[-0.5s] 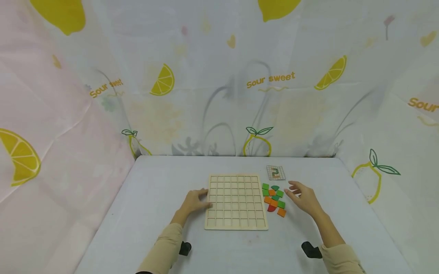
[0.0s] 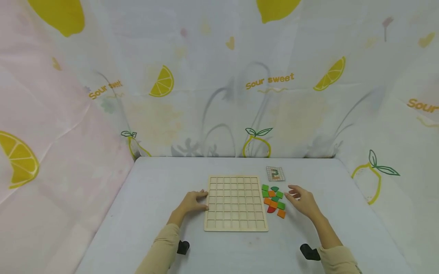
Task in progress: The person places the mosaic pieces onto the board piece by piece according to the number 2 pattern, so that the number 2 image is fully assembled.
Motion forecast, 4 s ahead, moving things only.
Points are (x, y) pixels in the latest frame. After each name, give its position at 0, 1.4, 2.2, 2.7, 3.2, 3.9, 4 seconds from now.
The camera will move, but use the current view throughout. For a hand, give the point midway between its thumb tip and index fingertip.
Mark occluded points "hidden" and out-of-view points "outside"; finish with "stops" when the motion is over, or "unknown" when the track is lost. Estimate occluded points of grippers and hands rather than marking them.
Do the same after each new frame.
right hand: (284, 191) (275, 195) (278, 197) (278, 197) (274, 191) stops

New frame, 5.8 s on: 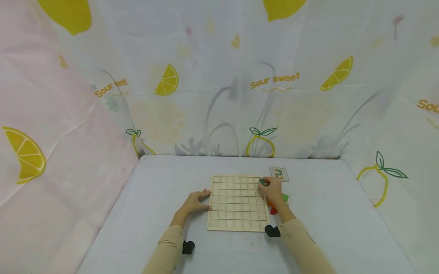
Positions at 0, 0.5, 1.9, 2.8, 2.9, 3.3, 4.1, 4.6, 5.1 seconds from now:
dark green quarter-circle tile: (262, 181) (247, 184) (243, 185) stops
right hand: (257, 183) (242, 184) (239, 187) (241, 188) (242, 188) (261, 187) (283, 199) stops

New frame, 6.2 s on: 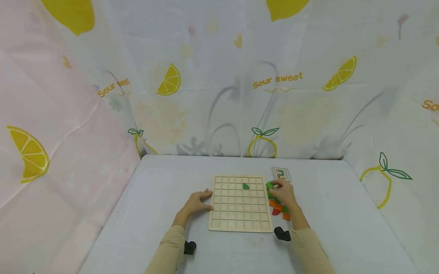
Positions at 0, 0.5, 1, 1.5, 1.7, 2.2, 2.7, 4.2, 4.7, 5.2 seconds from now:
light green square tile: (270, 185) (247, 182) (241, 184) stops
right hand: (267, 187) (245, 184) (238, 185) (236, 186) (235, 187) (235, 186) (235, 187) (268, 189) stops

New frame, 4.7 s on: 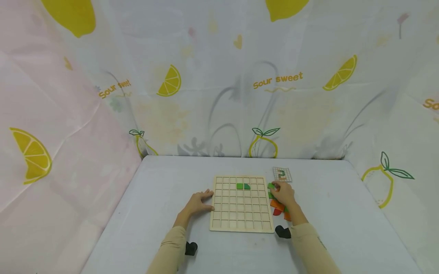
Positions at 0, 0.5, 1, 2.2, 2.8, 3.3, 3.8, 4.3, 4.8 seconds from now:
orange square tile: (278, 194) (278, 194) (278, 194) (278, 194) (278, 191) (280, 191) (255, 182) (234, 186) (232, 186)
right hand: (269, 187) (269, 186) (272, 186) (277, 201) (277, 193) (278, 192) (251, 184) (230, 187) (228, 186)

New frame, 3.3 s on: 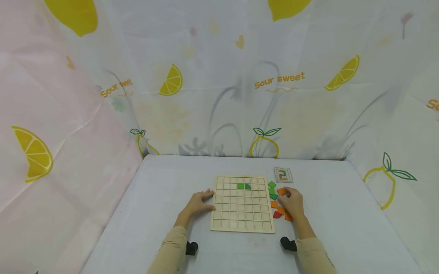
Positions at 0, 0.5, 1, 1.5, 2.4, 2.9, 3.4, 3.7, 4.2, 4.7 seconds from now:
orange square tile: (281, 191) (256, 182) (235, 186) stops
right hand: (278, 193) (252, 184) (231, 187) (229, 186) (228, 187) (262, 191) (280, 201) (279, 204) (278, 197) (267, 185)

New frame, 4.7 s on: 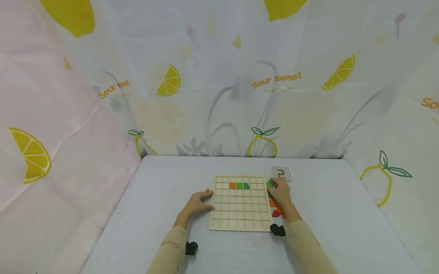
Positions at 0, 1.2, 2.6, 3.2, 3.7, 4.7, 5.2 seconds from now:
light green square tile: (270, 183) (263, 184) (246, 192) stops
right hand: (266, 184) (260, 186) (243, 193) (241, 193) (248, 188) (273, 193) (270, 194)

